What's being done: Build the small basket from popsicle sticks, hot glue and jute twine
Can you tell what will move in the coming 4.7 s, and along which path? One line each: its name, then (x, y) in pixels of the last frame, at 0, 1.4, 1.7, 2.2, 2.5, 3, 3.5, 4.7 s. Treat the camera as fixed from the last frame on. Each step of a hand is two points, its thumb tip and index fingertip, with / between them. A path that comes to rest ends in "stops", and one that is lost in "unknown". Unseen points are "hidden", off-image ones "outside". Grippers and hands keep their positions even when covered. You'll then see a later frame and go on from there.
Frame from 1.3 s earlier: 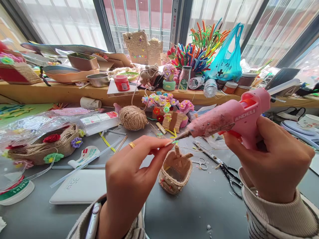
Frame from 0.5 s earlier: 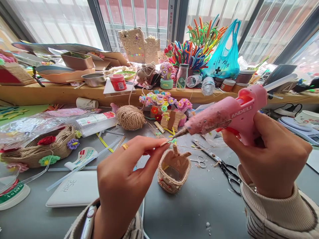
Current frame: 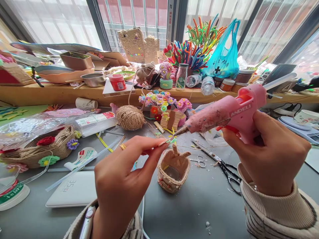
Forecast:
pink hot glue gun: (231, 114) (234, 111) (234, 109) (234, 108) (234, 109) (236, 107) (235, 107) (233, 106)
wooden popsicle stick: (168, 140) (170, 137) (169, 137) (170, 136) (168, 132) (172, 132) stops
left hand: (162, 144)/(164, 144) (158, 144)/(161, 145) (157, 144)/(160, 146) (157, 142)/(162, 144) (152, 144)/(155, 143) (156, 145)/(157, 143) (155, 146)/(156, 143) (154, 146)/(154, 145)
right hand: (222, 126)/(235, 122) (227, 124)/(240, 118) (226, 124)/(239, 117) (227, 123)/(239, 118) (228, 122)/(238, 117) (231, 122)/(241, 123) (229, 122)/(237, 117) (230, 120)/(238, 115)

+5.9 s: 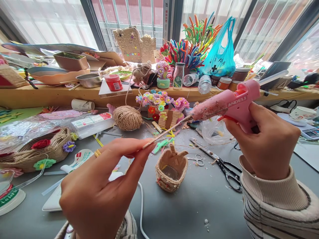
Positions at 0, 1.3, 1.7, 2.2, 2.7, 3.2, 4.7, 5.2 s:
pink hot glue gun: (228, 104) (196, 134) (193, 136) (201, 140) stops
wooden popsicle stick: (167, 131) (144, 122) (160, 122) (175, 125) (183, 130) (191, 126) hidden (180, 155)
small jute basket with ears: (171, 169) (171, 169) (171, 169) (171, 169) (171, 169) (171, 169) (176, 158) (179, 156)
left hand: (147, 146)/(147, 144) (126, 136)/(119, 137) (142, 135)/(140, 134) (155, 134)/(156, 138) (164, 138)/(163, 144) (168, 142)/(165, 133) (172, 170)/(178, 143) (174, 170)/(180, 140)
right hand: (224, 119)/(234, 112) (197, 137)/(200, 132) (195, 137)/(198, 133) (207, 125)/(202, 125) (208, 130)/(209, 126) (214, 126)/(216, 125) (183, 150)/(182, 154) (190, 152)/(185, 155)

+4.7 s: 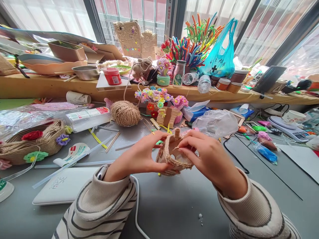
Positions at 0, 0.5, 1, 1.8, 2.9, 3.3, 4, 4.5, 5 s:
small jute basket with ears: (174, 154) (180, 151) (186, 151) (191, 151) (193, 152) (193, 153) (192, 154) (193, 154) (193, 150)
left hand: (170, 166)/(176, 140) (172, 166)/(180, 136) (174, 166)/(182, 134) (176, 165)/(185, 135) (176, 166)/(186, 133) (177, 167)/(186, 135) (179, 167)/(185, 136) (178, 167)/(186, 136) (178, 164)/(186, 133)
right hand: (182, 146)/(180, 150) (189, 148)/(184, 151) (195, 148)/(187, 149) (198, 149)/(188, 150) (198, 152)/(189, 149) (198, 152)/(188, 151) (200, 152)/(190, 151) (198, 151)/(190, 152) (203, 152)/(193, 149)

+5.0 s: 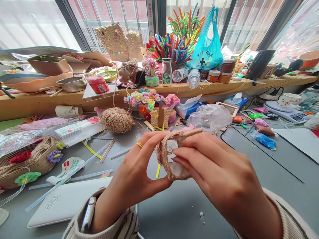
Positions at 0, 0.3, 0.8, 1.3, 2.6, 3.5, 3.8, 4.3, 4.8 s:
small jute basket with ears: (174, 155) (172, 148) (173, 148) (177, 152) (179, 154) (177, 153) (175, 146) (171, 158) (174, 186)
left hand: (167, 168)/(171, 136) (167, 164)/(155, 127) (166, 162)/(161, 131) (171, 165)/(172, 137) (176, 170)/(174, 139) (173, 165)/(172, 135) (169, 164)/(165, 132) (161, 173)/(163, 137) (164, 196)/(179, 159)
right hand: (186, 155)/(177, 152) (213, 158)/(199, 151) (197, 155)/(185, 157) (186, 160)/(179, 165) (182, 159)/(174, 162) (185, 151)/(176, 152) (198, 148)/(191, 142) (215, 139)/(207, 130) (176, 165)/(177, 172)

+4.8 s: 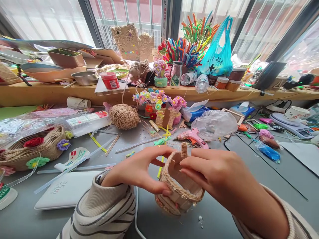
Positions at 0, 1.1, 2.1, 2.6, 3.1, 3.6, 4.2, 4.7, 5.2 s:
small jute basket with ears: (179, 184) (180, 150) (180, 154) (183, 156) (184, 157) (183, 147) (184, 135) stops
left hand: (168, 193)/(186, 158) (173, 164)/(177, 136) (173, 167)/(180, 137) (174, 168)/(182, 138) (176, 171)/(185, 139) (175, 158)/(179, 133) (180, 151)/(181, 130) (181, 152)/(184, 131) (181, 152)/(185, 131)
right hand: (184, 163)/(183, 171) (204, 141)/(203, 140) (182, 150)/(175, 148) (184, 153)/(178, 154) (185, 152)/(178, 154) (191, 152)/(178, 145) (188, 157)/(171, 138) (187, 158)/(170, 143) (185, 158)/(170, 138)

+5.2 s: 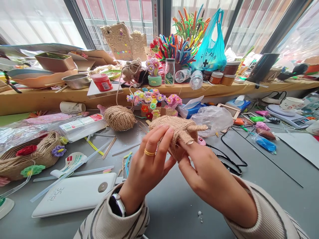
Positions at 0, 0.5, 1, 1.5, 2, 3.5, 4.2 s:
small jute basket with ears: (175, 135) (175, 135) (175, 135) (171, 136) (176, 157) stops
left hand: (175, 151)/(176, 130) (176, 151)/(176, 131) (175, 149)/(176, 130) (167, 148)/(165, 126) (171, 166)/(174, 143) (149, 151)/(146, 145) (136, 150)/(134, 145)
right hand: (179, 157)/(163, 138) (179, 153)/(163, 146) (179, 155)/(166, 152) (188, 150)/(174, 130) (224, 130)/(215, 104) (187, 134)/(189, 136) (191, 130)/(192, 133)

